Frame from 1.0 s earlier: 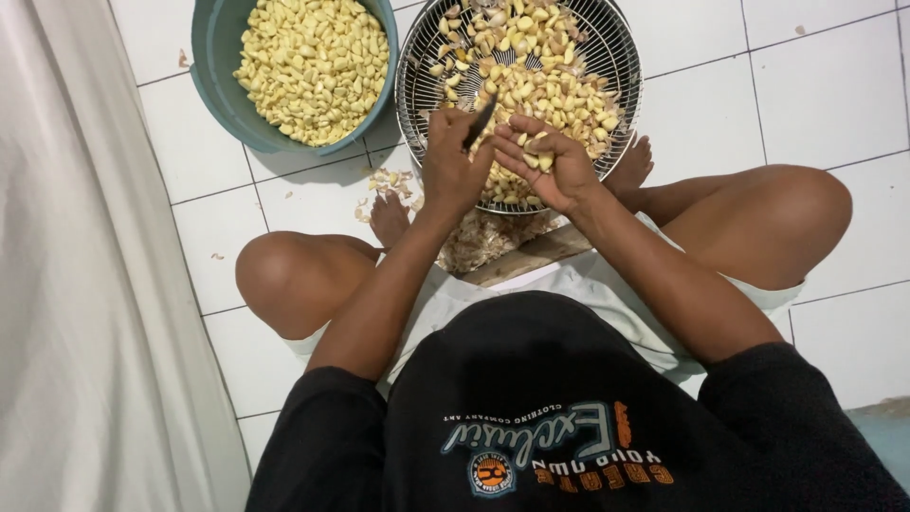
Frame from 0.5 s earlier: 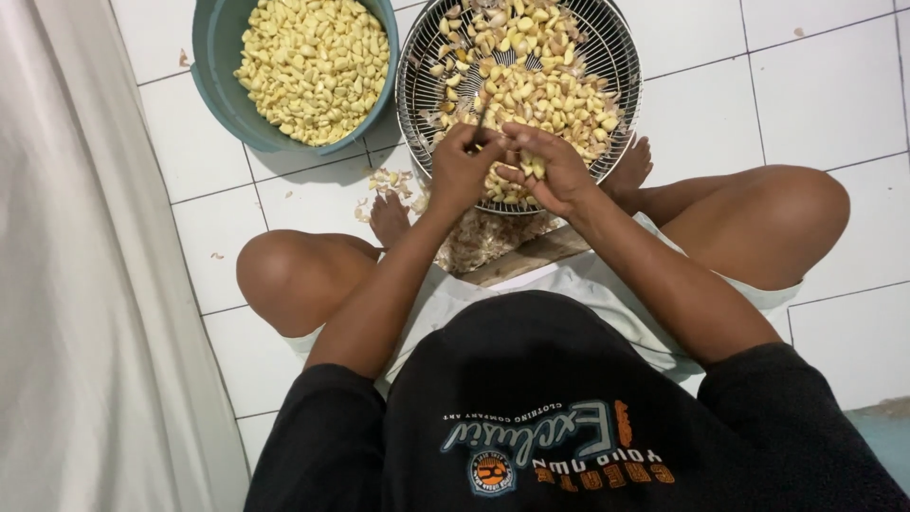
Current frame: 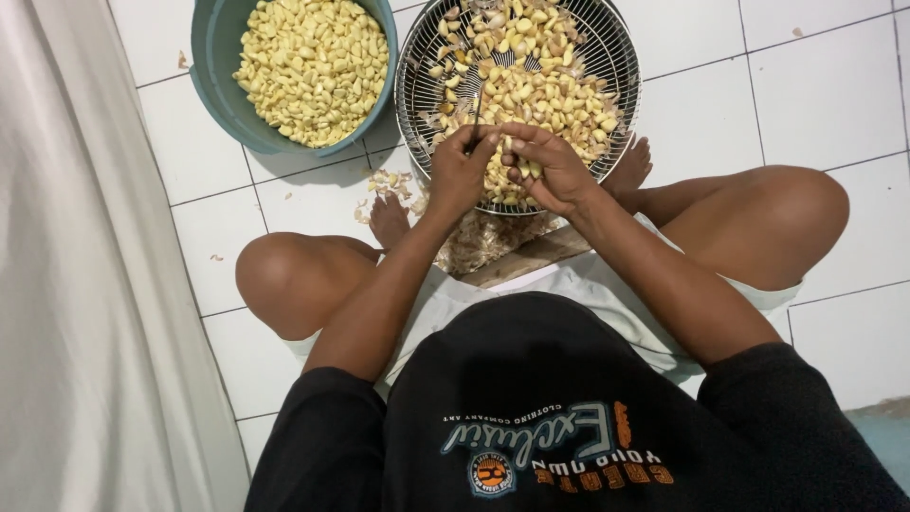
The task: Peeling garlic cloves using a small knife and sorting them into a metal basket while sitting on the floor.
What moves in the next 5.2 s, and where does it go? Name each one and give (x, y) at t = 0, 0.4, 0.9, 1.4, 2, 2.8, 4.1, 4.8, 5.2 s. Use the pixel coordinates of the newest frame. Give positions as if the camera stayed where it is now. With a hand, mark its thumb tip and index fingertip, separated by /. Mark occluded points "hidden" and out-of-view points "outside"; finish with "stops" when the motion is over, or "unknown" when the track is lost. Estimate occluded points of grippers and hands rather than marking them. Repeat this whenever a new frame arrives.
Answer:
small dark knife: (475, 125) (509, 139) (523, 143) (518, 130) (520, 150) (512, 145) (452, 122) (519, 211) (526, 198)
left hand: (496, 135)/(499, 135) (516, 146)/(522, 122) (515, 154)/(524, 125) (504, 144)/(516, 124) (533, 171)/(522, 145) (519, 160)/(521, 138) (466, 125)/(465, 110) (534, 168)/(518, 146) (515, 177)/(523, 157)
right hand: (511, 145)/(501, 126) (524, 136)/(529, 124) (529, 137)/(536, 123) (527, 134)/(533, 116) (559, 108)/(509, 103) (523, 161)/(518, 160) (564, 161)/(564, 161) (552, 140)/(561, 131) (562, 167)/(574, 158)

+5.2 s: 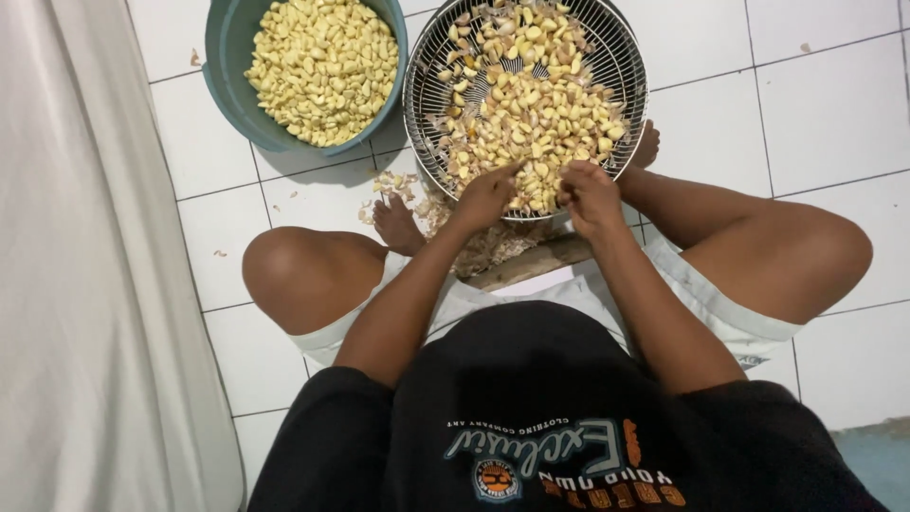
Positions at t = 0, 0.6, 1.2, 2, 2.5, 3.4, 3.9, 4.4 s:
small dark knife: (525, 203) (537, 181) (523, 155) (521, 162) (528, 164) (522, 172) (507, 167) (542, 173)
garlic clove: hidden (551, 182) (534, 166) (541, 166) (547, 160) (531, 173) (519, 173) (536, 158)
left hand: (515, 181)/(524, 163) (534, 191)/(538, 160) (513, 170)/(516, 152) (513, 171)/(518, 158) (522, 174)/(520, 150) (522, 177)/(527, 165) (517, 177)/(508, 173) (539, 183)/(537, 146)
right hand: (562, 174)/(575, 165) (545, 166)/(542, 169) (538, 167)/(535, 156) (548, 163)/(539, 153) (558, 153)/(553, 151) (535, 175)/(522, 149) (519, 179)/(519, 173) (542, 162)/(531, 142)

